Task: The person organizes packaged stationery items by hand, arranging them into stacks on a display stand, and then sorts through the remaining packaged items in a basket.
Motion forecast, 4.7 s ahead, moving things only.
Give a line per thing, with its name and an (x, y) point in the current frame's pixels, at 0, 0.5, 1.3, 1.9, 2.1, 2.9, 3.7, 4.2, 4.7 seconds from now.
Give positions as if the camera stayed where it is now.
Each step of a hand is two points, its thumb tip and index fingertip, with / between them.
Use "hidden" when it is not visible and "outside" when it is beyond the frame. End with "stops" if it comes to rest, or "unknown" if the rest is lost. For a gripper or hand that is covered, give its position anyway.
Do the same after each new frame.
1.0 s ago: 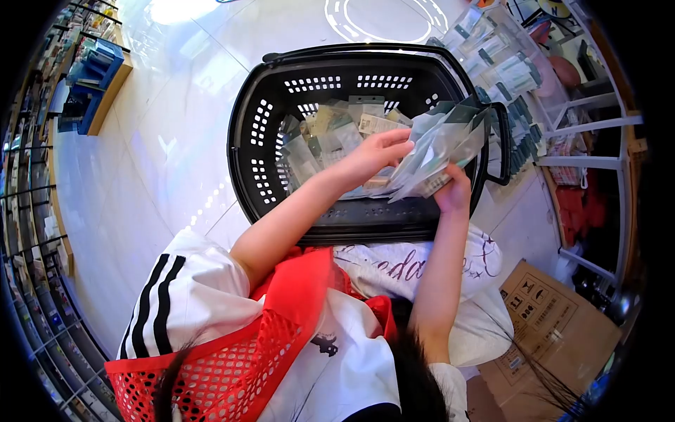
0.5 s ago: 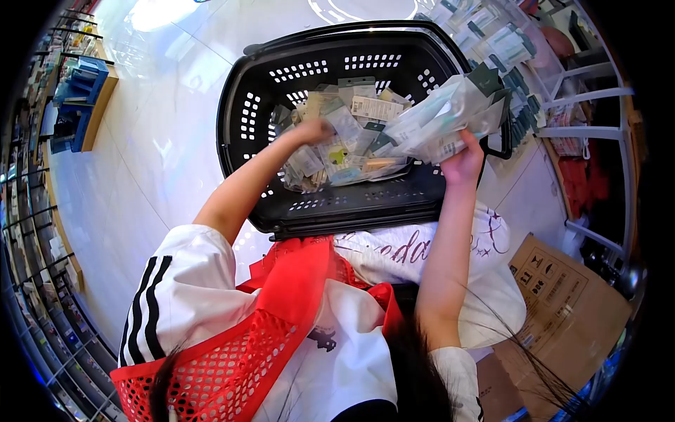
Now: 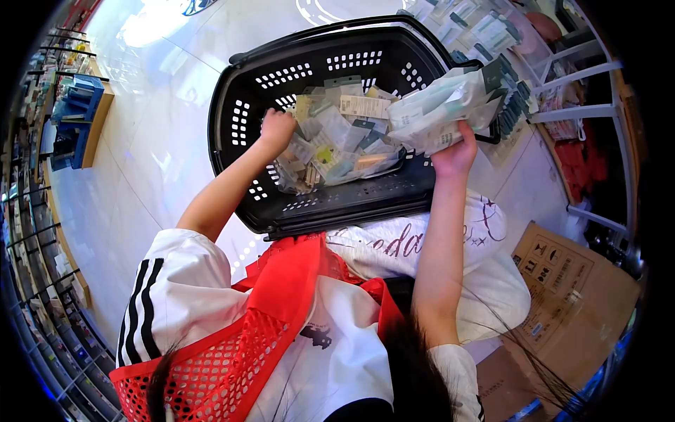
white packet with teal item: hidden (322, 122) (242, 88) hidden hidden hidden hidden hidden hidden
clear packet with dark header: hidden hidden hidden hidden hidden hidden (362, 159) (377, 173) (357, 143)
left hand: (288, 132)/(287, 131) (319, 123)/(329, 110) (232, 65)/(240, 62) (280, 116)/(273, 109) (274, 125)/(272, 122) (309, 98)/(323, 97) (342, 162)/(351, 153) (330, 197)/(361, 182) (347, 155)/(351, 143)

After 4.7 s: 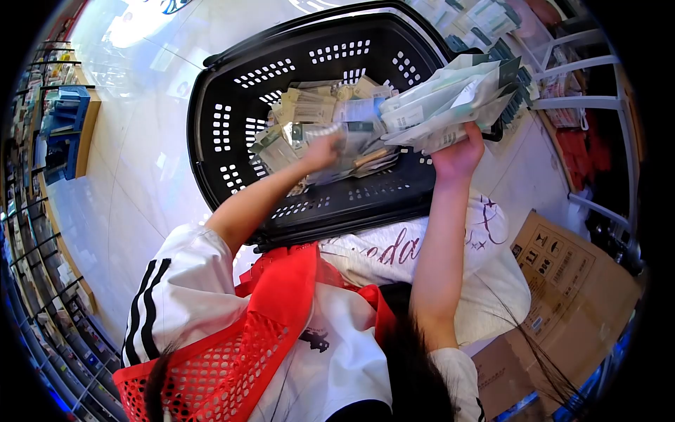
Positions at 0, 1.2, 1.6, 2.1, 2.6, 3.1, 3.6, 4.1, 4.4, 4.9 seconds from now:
stack of translucent packets with green headers: (449, 102) (449, 101) (448, 101) (448, 101) (450, 100) (452, 99) (494, 111) (478, 108) (477, 104) (462, 104)
clear packet with slim tools: hidden hidden hidden hidden (329, 113) (313, 119) (313, 119) (313, 119) (313, 119) hidden
white card packet with green tab: hidden hidden hidden hidden hidden hidden hidden hidden (364, 119) (284, 134)
left hand: (338, 153)/(342, 139) (289, 107)/(290, 110) (273, 107)/(280, 93) (337, 175)/(340, 170) (307, 133)/(311, 129) (355, 164)/(364, 149) (348, 146)/(356, 138) (370, 126)/(374, 112) (364, 121)/(360, 115) (305, 122)/(325, 132)

